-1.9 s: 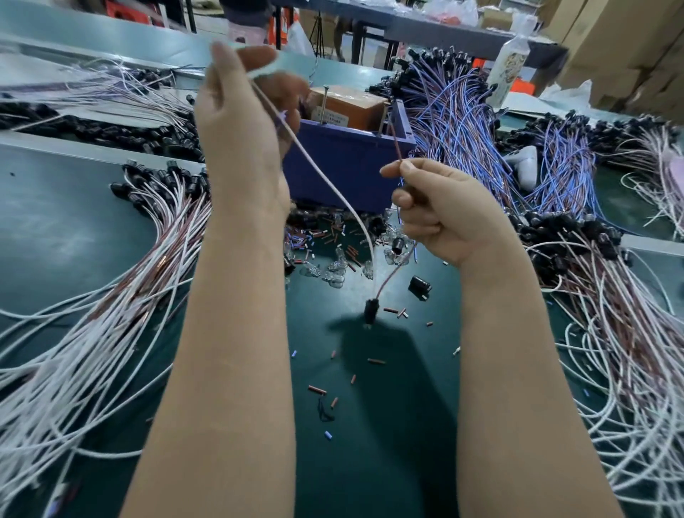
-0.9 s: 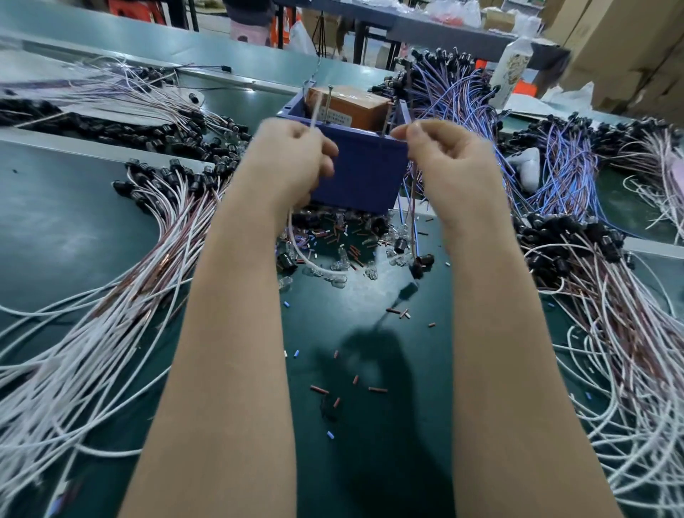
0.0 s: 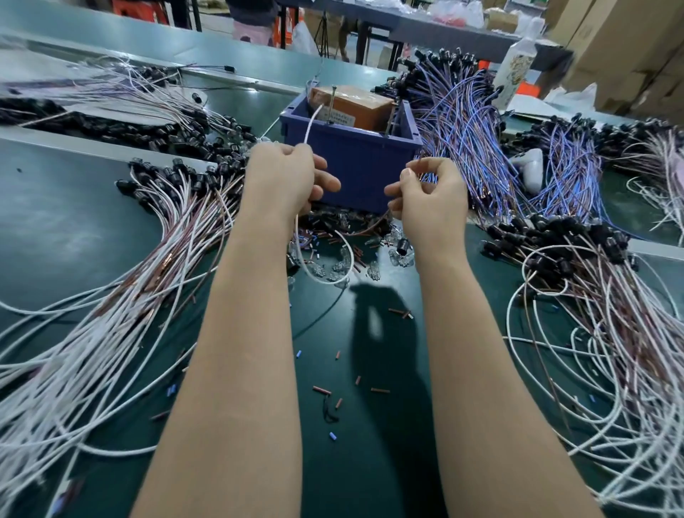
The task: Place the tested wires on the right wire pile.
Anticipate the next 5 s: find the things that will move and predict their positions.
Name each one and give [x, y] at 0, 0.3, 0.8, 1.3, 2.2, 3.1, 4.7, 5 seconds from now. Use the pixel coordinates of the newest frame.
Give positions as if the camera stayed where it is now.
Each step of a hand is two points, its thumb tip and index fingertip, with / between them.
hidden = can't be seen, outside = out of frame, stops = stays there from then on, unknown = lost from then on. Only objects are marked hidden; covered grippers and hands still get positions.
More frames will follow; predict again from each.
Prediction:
white and brown wire pair with black bulb socket: [349, 267] [360, 267] [356, 296] [354, 268] [367, 278] [353, 291] [643, 314] hidden
left hand: [302, 160]/[323, 166] [311, 164]/[331, 171] [310, 165]/[330, 175] [304, 160]/[326, 171] [322, 177]/[343, 193] [330, 192]/[346, 209] [660, 274]/[680, 280] [569, 180]/[590, 172]
right hand: [408, 171]/[407, 169] [409, 177]/[409, 169] [406, 183]/[401, 175] [400, 175]/[397, 162] [402, 174]/[392, 150] [340, 252]/[357, 256] [658, 322]/[654, 314] [569, 218]/[560, 220]

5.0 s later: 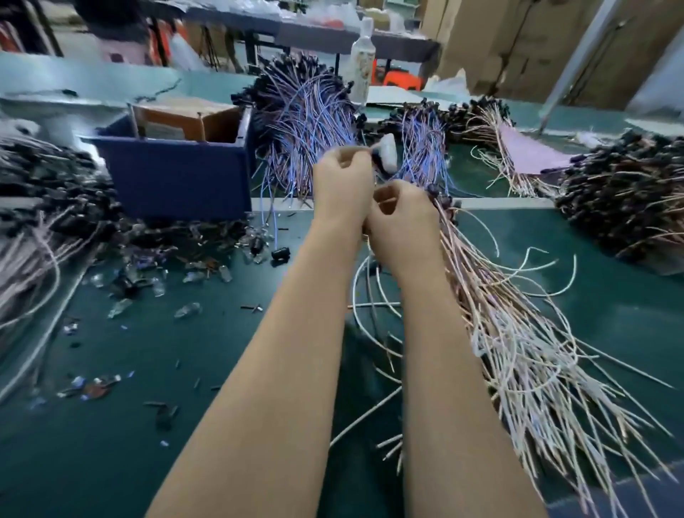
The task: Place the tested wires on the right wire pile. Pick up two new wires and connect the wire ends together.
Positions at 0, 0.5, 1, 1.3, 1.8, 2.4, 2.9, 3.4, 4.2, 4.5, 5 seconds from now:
white and brown wire pair with black bulb socket: hidden [38, 140] [83, 185] [228, 196] [222, 215] [243, 280] [272, 276] [247, 280] [181, 233] [180, 273] [172, 259]
left hand: [361, 163]/[373, 153] [16, 159]/[7, 142] [26, 96]/[36, 96] [225, 158]/[222, 227] [197, 193]/[221, 200] [222, 231]/[238, 251] [175, 173]/[198, 191] [194, 215]/[205, 240] [138, 118]/[131, 141] [137, 178]/[156, 193] [150, 185]/[172, 198]

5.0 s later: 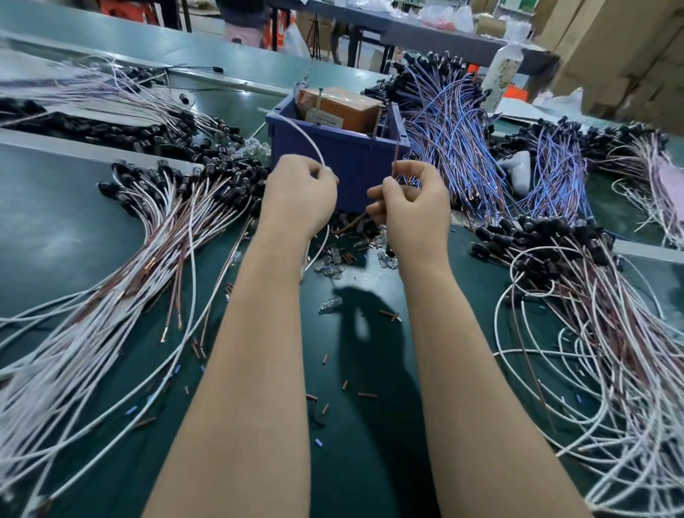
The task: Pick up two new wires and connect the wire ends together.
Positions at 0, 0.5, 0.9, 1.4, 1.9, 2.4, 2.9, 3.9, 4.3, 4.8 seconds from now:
white and brown wire pair with black bulb socket: [324, 244] [326, 244] [333, 242] [331, 244] [332, 242] [335, 248] [331, 259] [349, 261] stops
left hand: [324, 168]/[336, 184] [343, 178]/[358, 198] [330, 165]/[346, 192] [332, 174]/[347, 202] [343, 167]/[336, 200] [315, 153]/[331, 168] [355, 202]/[358, 224] [295, 157]/[307, 153] [288, 152]/[296, 141] [296, 163]/[307, 155]
right hand: [391, 180]/[393, 171] [395, 179]/[401, 168] [396, 180]/[390, 164] [386, 184]/[383, 164] [383, 185]/[383, 160] [383, 185]/[381, 160] [377, 178]/[364, 174] [391, 179]/[384, 167] [388, 181]/[387, 163] [383, 185]/[375, 166]

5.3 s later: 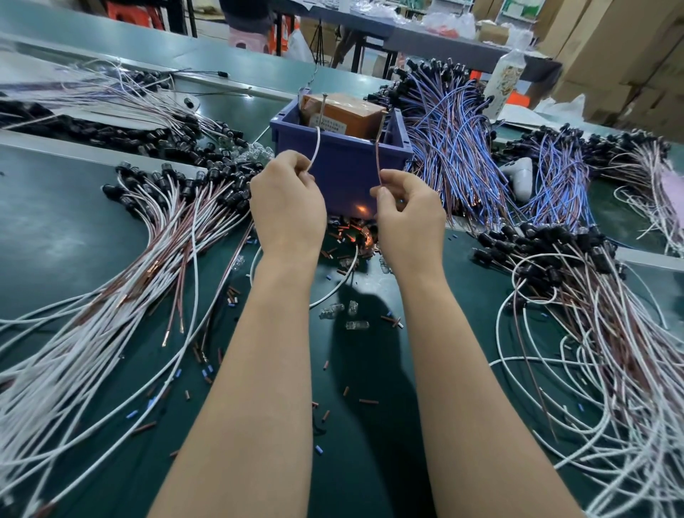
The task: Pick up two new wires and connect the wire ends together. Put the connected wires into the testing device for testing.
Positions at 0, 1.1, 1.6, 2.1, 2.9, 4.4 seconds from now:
white and brown wire pair with black bulb socket: [353, 265] [353, 266] [351, 269] [418, 226] [652, 343] hidden
left hand: [294, 168]/[305, 161] [301, 169]/[311, 163] [298, 197]/[306, 185] [432, 140]/[433, 165] [662, 302]/[667, 307] [206, 146]/[202, 126]
right hand: [383, 189]/[377, 173] [383, 190]/[377, 173] [350, 236]/[364, 251] [416, 165]/[411, 173] [643, 345]/[649, 356] [247, 267]/[241, 220]

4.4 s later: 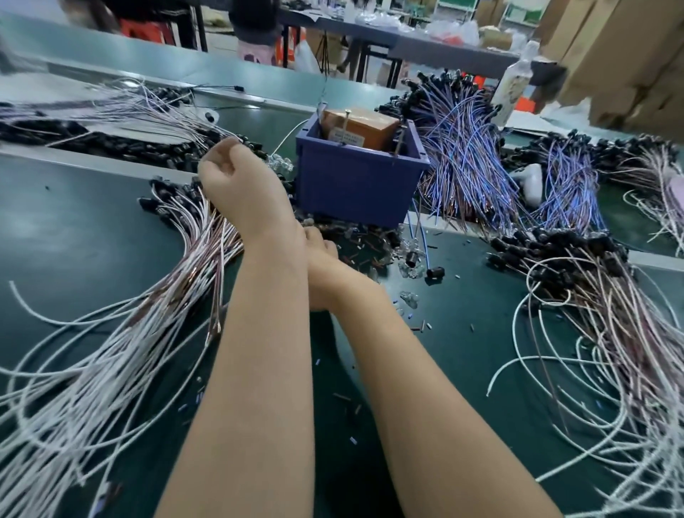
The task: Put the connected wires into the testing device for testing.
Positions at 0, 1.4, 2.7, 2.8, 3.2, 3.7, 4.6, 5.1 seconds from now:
white and brown wire pair with black bulb socket: [280, 144] [425, 273] [378, 310] [382, 306] [377, 304] [373, 298] [374, 295] [432, 260]
left hand: [244, 163]/[241, 145] [383, 215]/[387, 235] [342, 182]/[355, 191] [340, 181]/[348, 184] [341, 184]/[344, 173] [342, 181]/[346, 173] [340, 182]/[344, 175] [421, 207]/[419, 197]
right hand: [276, 274]/[269, 229] [400, 196]/[392, 203] [434, 209]/[423, 180] [437, 199]/[431, 182] [419, 206]/[409, 170] [397, 205]/[394, 170] [399, 204]/[387, 187] [446, 278]/[441, 272]

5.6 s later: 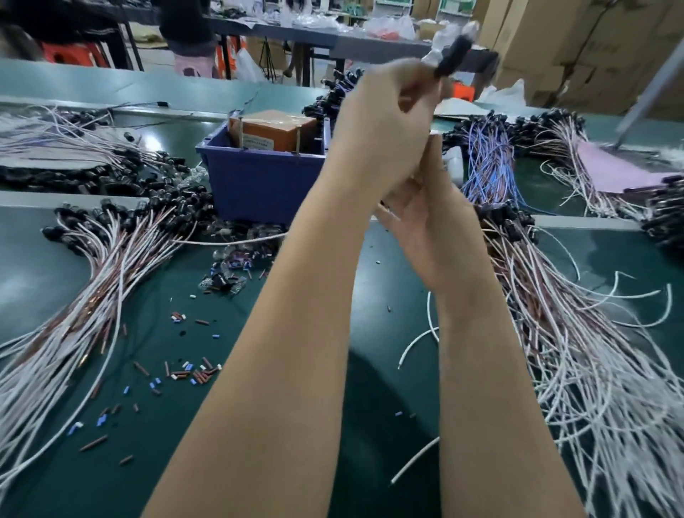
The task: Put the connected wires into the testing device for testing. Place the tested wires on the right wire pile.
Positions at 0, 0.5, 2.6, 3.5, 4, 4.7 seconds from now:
white and brown wire pair with black bulb socket: [427, 101] [577, 184] hidden hidden hidden hidden
white and brown wire pair with black bulb socket: hidden hidden [311, 167] [288, 258] [307, 272] [309, 258]
left hand: [428, 85]/[445, 96] [522, 163]/[534, 167] [266, 114]/[277, 116] [297, 195]/[312, 215] [308, 237]/[313, 260] [242, 180]/[269, 194]
right hand: [420, 142]/[382, 148] [599, 205]/[605, 229] [341, 142]/[311, 165] [311, 187]/[312, 208] [357, 173]/[336, 178] [279, 244]/[281, 269]

